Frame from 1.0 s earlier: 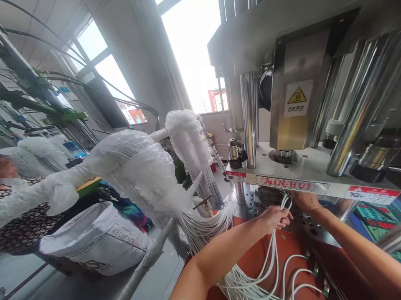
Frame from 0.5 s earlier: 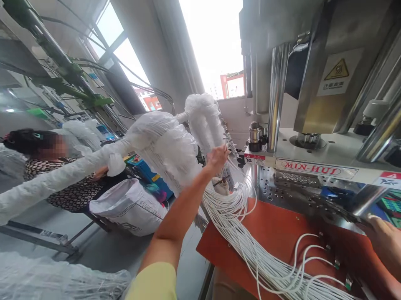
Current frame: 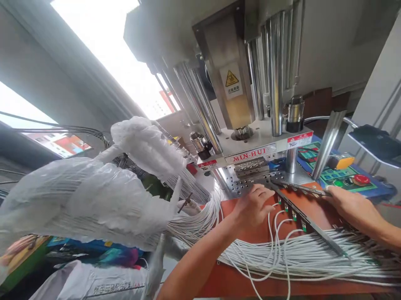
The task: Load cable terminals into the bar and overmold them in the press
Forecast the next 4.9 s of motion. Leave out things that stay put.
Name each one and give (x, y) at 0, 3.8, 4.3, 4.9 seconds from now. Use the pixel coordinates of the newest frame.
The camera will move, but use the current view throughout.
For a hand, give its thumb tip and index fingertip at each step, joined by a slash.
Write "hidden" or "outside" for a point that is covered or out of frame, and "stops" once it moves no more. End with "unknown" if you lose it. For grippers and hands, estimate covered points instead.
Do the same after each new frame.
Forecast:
metal terminal bar: (305, 219) (259, 169) stops
metal terminal bar: (302, 189) (288, 187) hidden hidden
bunch of white cables: (280, 233) (254, 197) (254, 204) (257, 203)
left hand: (275, 209)/(276, 194) (242, 175)/(248, 164) (254, 170)/(259, 167) (255, 178)/(255, 178)
right hand: (326, 194)/(333, 202) (265, 166)/(254, 161) (272, 167)/(261, 166) (273, 167)/(261, 162)

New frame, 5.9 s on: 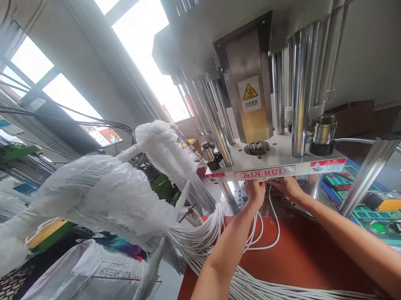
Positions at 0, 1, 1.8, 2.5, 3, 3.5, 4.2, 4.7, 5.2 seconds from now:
left hand: (264, 183)/(266, 184) (262, 186)/(265, 184) (261, 186)/(267, 182) (262, 187)/(267, 182) (261, 188)/(268, 181) (263, 186)/(267, 183) (264, 188)/(266, 184) (261, 188)/(266, 181) (237, 266)/(245, 254)
right hand: (271, 181)/(269, 178) (268, 179)/(273, 173) (271, 179)/(275, 176) (270, 179)/(277, 177) (271, 179)/(275, 177) (271, 180)/(272, 177) (267, 177)/(267, 173) (283, 185)/(272, 181) (292, 189)/(278, 183)

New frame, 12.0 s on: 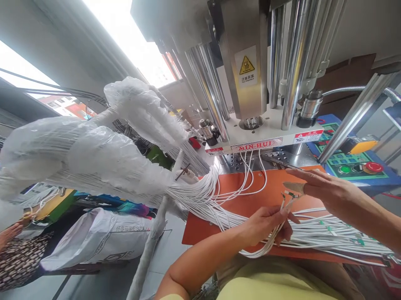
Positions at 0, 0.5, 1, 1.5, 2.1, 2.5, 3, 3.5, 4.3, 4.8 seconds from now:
metal terminal bar: (294, 169) (294, 169) (294, 169) (292, 169) (305, 168) (307, 168) (307, 170) (302, 170) (302, 172) (306, 171)
bunch of white cables with green terminals: (281, 217) (280, 213) (262, 205) (259, 197) (269, 203) (269, 203) (269, 205) (269, 206) (263, 204) (264, 208)
left hand: (289, 210)/(300, 225) (296, 202)/(294, 212) (283, 196)/(276, 198) (273, 185)/(274, 188) (288, 193)/(287, 193) (285, 191)/(285, 191) (283, 192)/(283, 193) (284, 192)/(284, 193) (274, 181)/(275, 179) (279, 187)/(282, 187)

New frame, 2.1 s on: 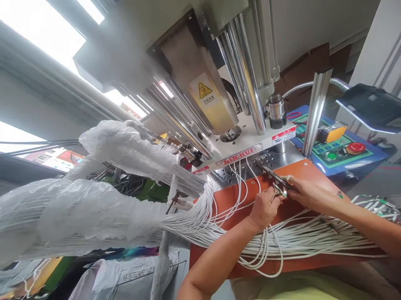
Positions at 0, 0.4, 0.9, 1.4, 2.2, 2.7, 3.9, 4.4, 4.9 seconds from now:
metal terminal bar: (280, 180) (284, 177) (285, 179) (281, 179) (281, 182) (286, 179) (291, 182) (290, 182) (294, 181)
bunch of white cables with green terminals: (268, 212) (268, 213) (268, 216) (269, 216) (262, 216) (265, 220) (265, 216) (258, 214) (261, 216)
left hand: (283, 198)/(283, 197) (281, 195)/(281, 195) (279, 197)/(279, 199) (280, 197)/(280, 198) (266, 188)/(268, 186) (274, 192)/(277, 192) (267, 184)/(270, 185) (255, 184)/(255, 179) (268, 189)/(270, 188)
right hand: (288, 192)/(290, 192) (289, 194)/(285, 192) (285, 194)/(281, 191) (286, 194)/(281, 188) (281, 197)/(283, 191) (281, 197)/(279, 187) stops

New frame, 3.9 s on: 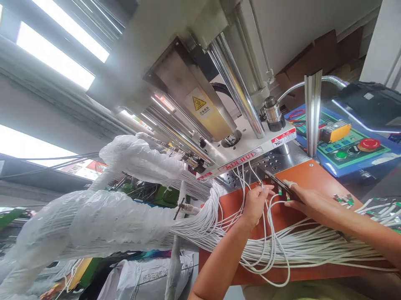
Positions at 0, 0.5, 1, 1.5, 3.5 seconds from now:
left hand: (270, 187)/(274, 188) (257, 187)/(258, 182) (272, 192)/(274, 191) (271, 190)/(275, 190) (254, 175)/(251, 171)

